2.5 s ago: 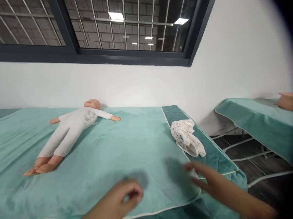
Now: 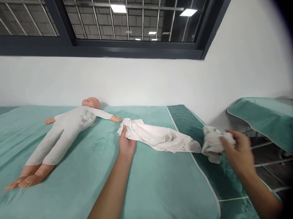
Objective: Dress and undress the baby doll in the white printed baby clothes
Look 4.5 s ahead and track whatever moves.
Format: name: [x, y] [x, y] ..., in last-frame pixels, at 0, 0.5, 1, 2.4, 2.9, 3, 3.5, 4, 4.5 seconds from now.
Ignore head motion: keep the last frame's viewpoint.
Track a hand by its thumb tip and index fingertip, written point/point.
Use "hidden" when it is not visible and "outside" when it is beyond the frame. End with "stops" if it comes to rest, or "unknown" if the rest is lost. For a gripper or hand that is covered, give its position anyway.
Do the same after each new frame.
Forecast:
white printed baby shirt: [157, 137] [156, 137] [156, 139] [137, 144] [146, 139] [145, 141] [147, 160] [147, 157] [146, 152]
crumpled white printed baby pants: [215, 143] [204, 141] [208, 144] stops
right hand: [221, 139]/[224, 132] [203, 141]/[204, 133] [156, 156]/[154, 154] [154, 122]/[143, 118] [195, 121]/[181, 114] [197, 123]/[184, 117] [163, 137]/[158, 129] [149, 137]/[152, 132] [150, 135]/[153, 124]

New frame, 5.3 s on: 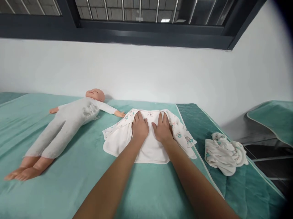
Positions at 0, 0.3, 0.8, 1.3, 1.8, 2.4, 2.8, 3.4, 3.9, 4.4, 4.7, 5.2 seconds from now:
left hand: [145, 118]/[139, 110] [145, 117]/[138, 108] [146, 119]/[138, 113] [146, 119]/[139, 115] [146, 119]/[139, 112] [145, 119]/[139, 113] [131, 136]/[134, 130] [123, 151]/[125, 148] [130, 148]/[128, 147] [117, 142]/[116, 132] [104, 127]/[109, 120] [126, 141]/[128, 135]
right hand: [154, 122]/[160, 113] [154, 120]/[162, 111] [153, 121]/[161, 114] [152, 121]/[160, 116] [156, 122]/[158, 118] [153, 122]/[157, 116] [152, 127]/[148, 124] [132, 120]/[136, 117] [143, 120]/[145, 115] [144, 121]/[144, 115] [144, 120]/[144, 116] [145, 120]/[146, 118]

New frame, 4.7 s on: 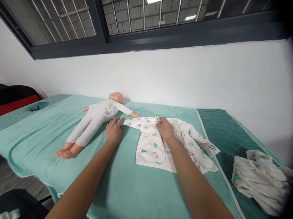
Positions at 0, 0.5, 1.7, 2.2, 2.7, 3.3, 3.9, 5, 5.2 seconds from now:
white printed baby shirt: [166, 144] [167, 145] [169, 141] [166, 143] [162, 141] stops
left hand: [121, 125]/[125, 119] [138, 141]/[140, 136] [144, 152]/[149, 150] [153, 145]/[154, 144] [181, 130]/[176, 132] [181, 132]/[180, 133] [180, 133]/[181, 135] [179, 127]/[178, 129] [176, 122]/[177, 124]
right hand: [158, 123]/[158, 119] [159, 123]/[160, 121] [140, 131]/[142, 122] [198, 135]/[207, 139] [216, 128]/[218, 123] [212, 133]/[218, 134] [222, 126]/[226, 129] [186, 136]/[187, 138] [188, 135]/[188, 137]

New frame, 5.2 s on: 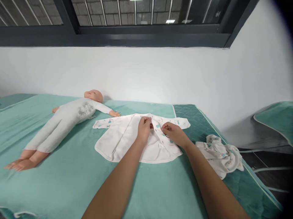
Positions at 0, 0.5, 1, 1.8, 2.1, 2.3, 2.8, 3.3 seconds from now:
left hand: [151, 118]/[152, 120] [160, 123]/[161, 117] [171, 137]/[170, 141] [181, 151]/[178, 157] [179, 146]/[177, 152] [179, 146]/[176, 152] [155, 130]/[152, 126] [157, 134]/[153, 126]
right hand: [162, 129]/[162, 132] [161, 126]/[163, 130] [169, 124]/[170, 125] [164, 125]/[160, 120] [155, 129]/[154, 121] [154, 130]/[154, 120] [156, 127]/[155, 120] [156, 129]/[155, 122]

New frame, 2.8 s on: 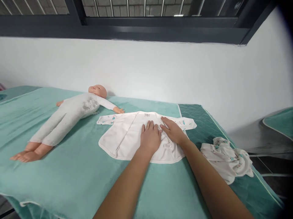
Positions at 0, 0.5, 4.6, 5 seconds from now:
white printed baby shirt: [142, 137] [142, 138] [115, 136] [115, 136]
left hand: [160, 129]/[157, 125] [162, 133]/[157, 125] [63, 119]/[68, 113] [57, 113]/[66, 117]
right hand: [161, 125]/[160, 118] [161, 128]/[159, 120] [102, 108]/[109, 108] [92, 93]/[106, 95]

